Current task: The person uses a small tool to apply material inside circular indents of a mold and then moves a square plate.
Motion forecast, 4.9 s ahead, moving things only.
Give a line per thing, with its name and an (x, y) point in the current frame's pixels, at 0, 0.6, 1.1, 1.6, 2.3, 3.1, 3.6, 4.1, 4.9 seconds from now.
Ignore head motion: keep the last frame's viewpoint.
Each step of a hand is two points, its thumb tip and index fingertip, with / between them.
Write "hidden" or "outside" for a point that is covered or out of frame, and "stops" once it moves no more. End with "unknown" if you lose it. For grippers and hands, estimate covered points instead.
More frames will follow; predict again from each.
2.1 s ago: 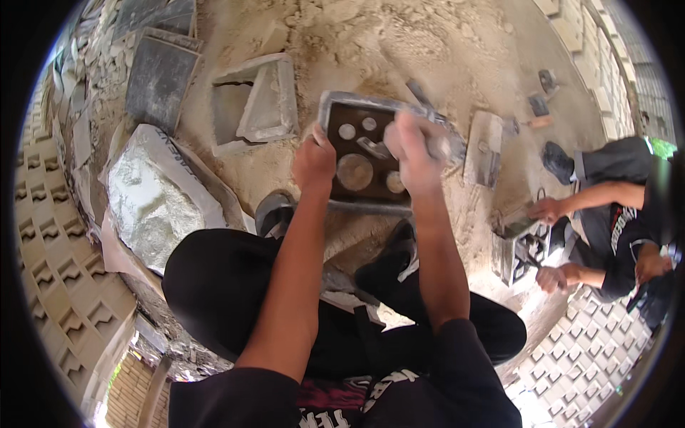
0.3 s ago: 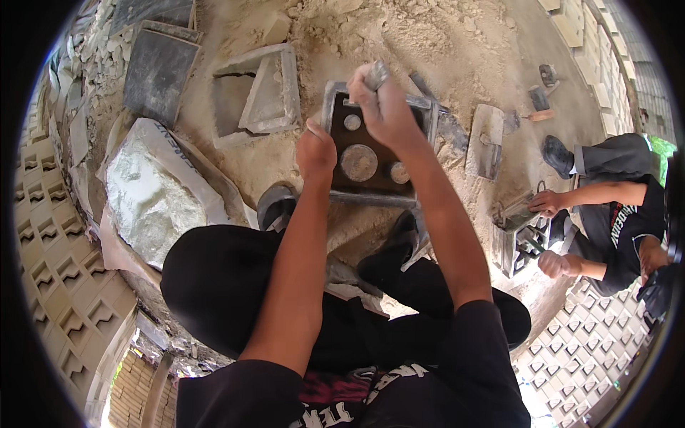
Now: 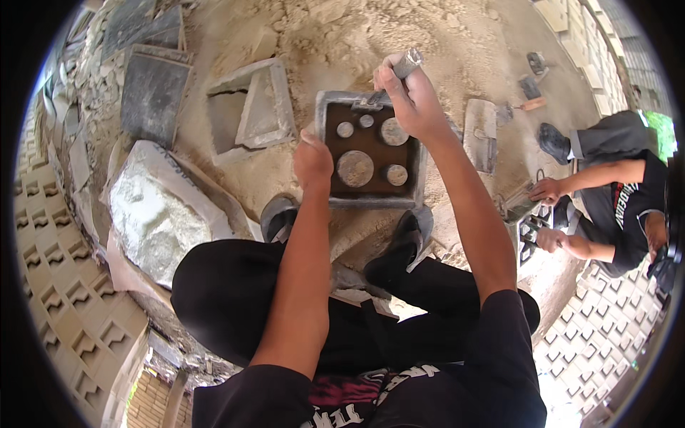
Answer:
metal tamping tool with flat head: (390, 81) (441, 103) (446, 136) (439, 143) (447, 150) (493, 161) (450, 160) (449, 168) (436, 148)
left hand: (306, 129)/(314, 147) (305, 129)/(312, 147) (303, 129)/(310, 147) (302, 124)/(306, 138) (385, 136)/(373, 120) (473, 165)/(466, 130) (444, 115)/(441, 109) (425, 140)/(418, 139) (421, 178)/(417, 179)
right hand: (385, 76)/(382, 82) (439, 91)/(436, 92) (438, 124)/(444, 137) (427, 148)/(434, 154) (443, 147)/(439, 155) (575, 86)/(543, 99) (476, 94)/(467, 115) (465, 125)/(474, 121) (448, 202)/(442, 207)

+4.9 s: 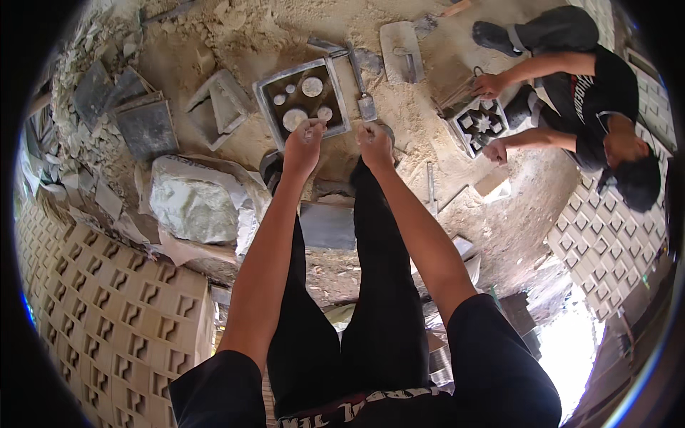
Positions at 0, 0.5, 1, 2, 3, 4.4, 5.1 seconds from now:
dark square plate: (327, 226) (327, 226) (327, 226) (330, 224) (325, 226) (356, 262) (352, 249)
left hand: (319, 125)/(322, 123) (286, 189)/(288, 185) (328, 238)/(328, 229) (304, 214)/(290, 204) (306, 218)/(294, 214) (345, 251)/(334, 241) (333, 238)/(324, 228)
right hand: (359, 126)/(360, 128) (341, 169)/(346, 172) (371, 233)/(375, 231) (340, 223)/(370, 206) (344, 228)/(359, 214) (370, 258)/(371, 252) (366, 246)/(375, 237)

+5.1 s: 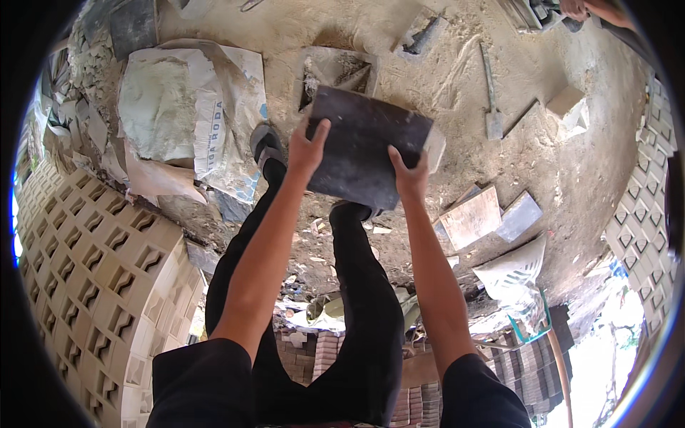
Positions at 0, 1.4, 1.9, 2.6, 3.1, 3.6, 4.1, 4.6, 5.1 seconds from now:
dark square plate: (364, 148) (338, 81) stops

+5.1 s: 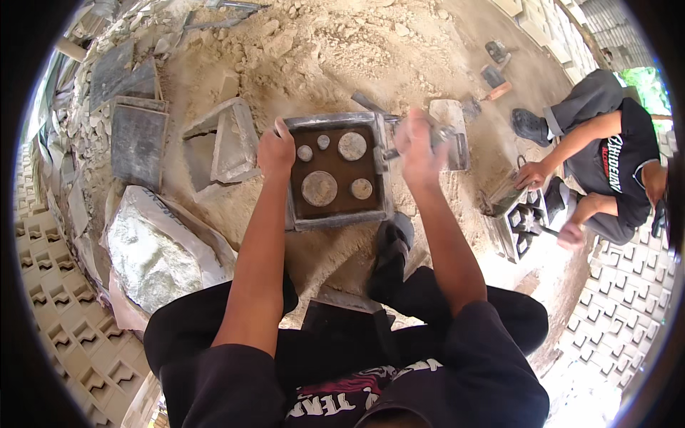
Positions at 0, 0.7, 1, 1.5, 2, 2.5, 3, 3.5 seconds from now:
metal tamping tool with flat head: (412, 146) (385, 106) (387, 120) (367, 106) (332, 93) (359, 110) (375, 126) (397, 147)
right hand: (407, 109)/(406, 140) (377, 77)/(385, 103) (389, 70)/(397, 109) (351, 72)/(360, 105) (306, 78)/(319, 108) (335, 83)/(353, 112) (378, 90)/(377, 121) (383, 110)/(384, 136)

